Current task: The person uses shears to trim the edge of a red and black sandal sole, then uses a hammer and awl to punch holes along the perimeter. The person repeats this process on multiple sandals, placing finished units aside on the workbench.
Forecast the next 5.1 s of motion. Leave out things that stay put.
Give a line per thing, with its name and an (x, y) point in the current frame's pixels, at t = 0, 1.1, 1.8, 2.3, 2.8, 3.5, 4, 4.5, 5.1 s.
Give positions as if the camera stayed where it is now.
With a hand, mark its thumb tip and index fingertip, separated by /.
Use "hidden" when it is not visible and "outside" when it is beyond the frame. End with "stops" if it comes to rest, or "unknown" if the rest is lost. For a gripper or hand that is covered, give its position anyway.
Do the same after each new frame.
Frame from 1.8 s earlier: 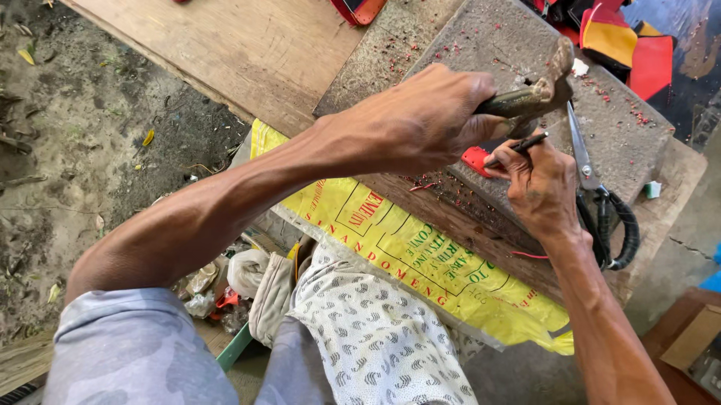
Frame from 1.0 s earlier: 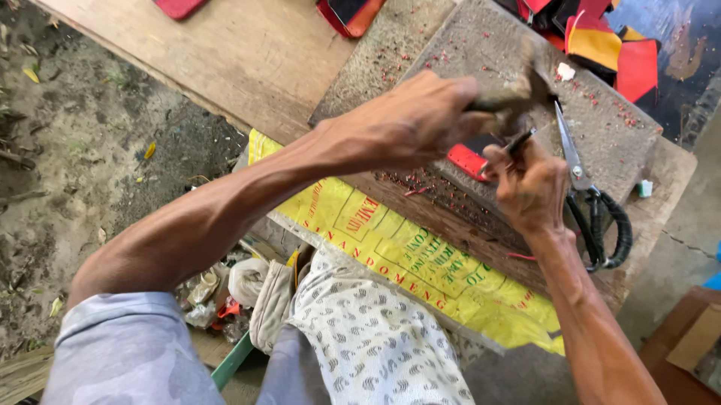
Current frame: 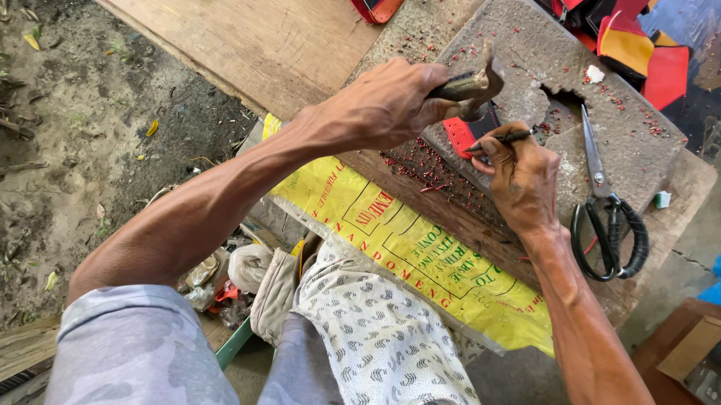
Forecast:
metal claw hammer: (471, 88) (444, 113) (455, 66) (483, 69) (474, 70) (477, 40) (499, 78) (482, 88) (482, 78)
thin metal hole punch (awl): (502, 138) (503, 128) (547, 136) (494, 128) (490, 124) (483, 121) hidden hidden hidden
red and black sandal piece: (470, 121) (468, 120) (478, 123) (490, 116) (486, 120) (481, 127) stops
left hand: (458, 106)/(430, 107) (438, 123)/(414, 125) (449, 122)/(440, 92) (463, 116)/(453, 84) (451, 109)/(446, 89) (465, 90)/(436, 76) (479, 100)/(461, 83) (456, 118)/(427, 111) (460, 112)/(437, 98)
right hand: (486, 134)/(486, 141) (484, 122)/(490, 139) (538, 127)/(537, 132) (480, 128)/(484, 130) (473, 120)/(478, 126) (460, 117)/(471, 126) (461, 120)/(468, 123) (465, 124)/(466, 119) (472, 122)/(477, 125)

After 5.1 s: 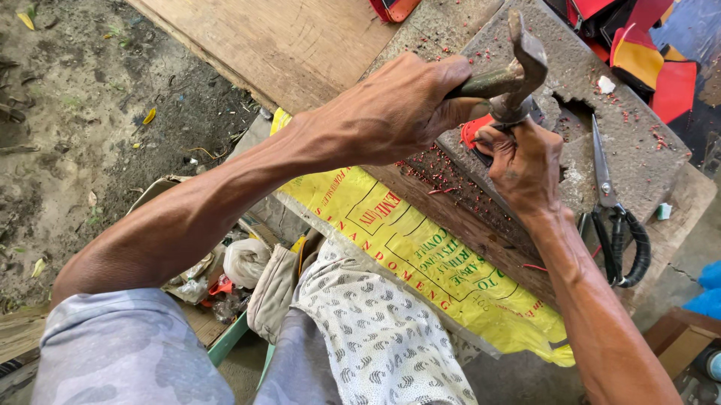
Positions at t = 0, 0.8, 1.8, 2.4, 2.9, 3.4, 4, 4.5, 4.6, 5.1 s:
metal claw hammer: (506, 79) (588, 12) (465, 78) (524, 63) (536, 73) (547, 84) (591, 61) (647, 33) (661, 26) (511, 91)
thin metal hole punch (awl): hidden (500, 123) (518, 134) (513, 135) (512, 136) (511, 137) (518, 140) (520, 138) stops
left hand: (482, 112)/(458, 97) (537, 85)/(513, 65) (453, 94)/(424, 97) (500, 97)/(467, 84) (548, 112)/(522, 101) (516, 110)/(482, 101) (559, 105)/(538, 86) (634, 70)/(659, 34) (632, 80)/(645, 41) (498, 114)/(457, 105)
right hand: (487, 123)/(491, 127) (483, 123)/(488, 126) (504, 128)/(503, 139) (497, 130)/(500, 140) (494, 128)/(498, 136) (505, 129)/(502, 136) (506, 138)/(501, 140) (504, 138)/(506, 148) (508, 136)/(510, 147) (507, 133)/(509, 139)

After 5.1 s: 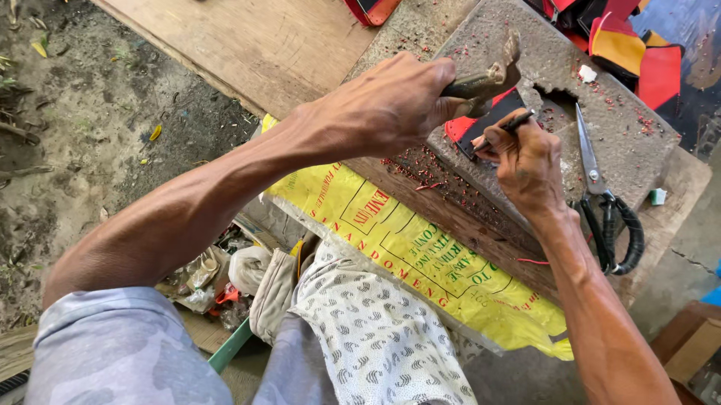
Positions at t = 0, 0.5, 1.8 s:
metal claw hammer: (484, 84) (521, 71) (583, 61)
left hand: (473, 108)/(434, 102) (495, 99)/(462, 92) (545, 95)/(513, 87)
right hand: (491, 127)/(494, 133) (484, 133)/(490, 141) (493, 142)/(494, 151)

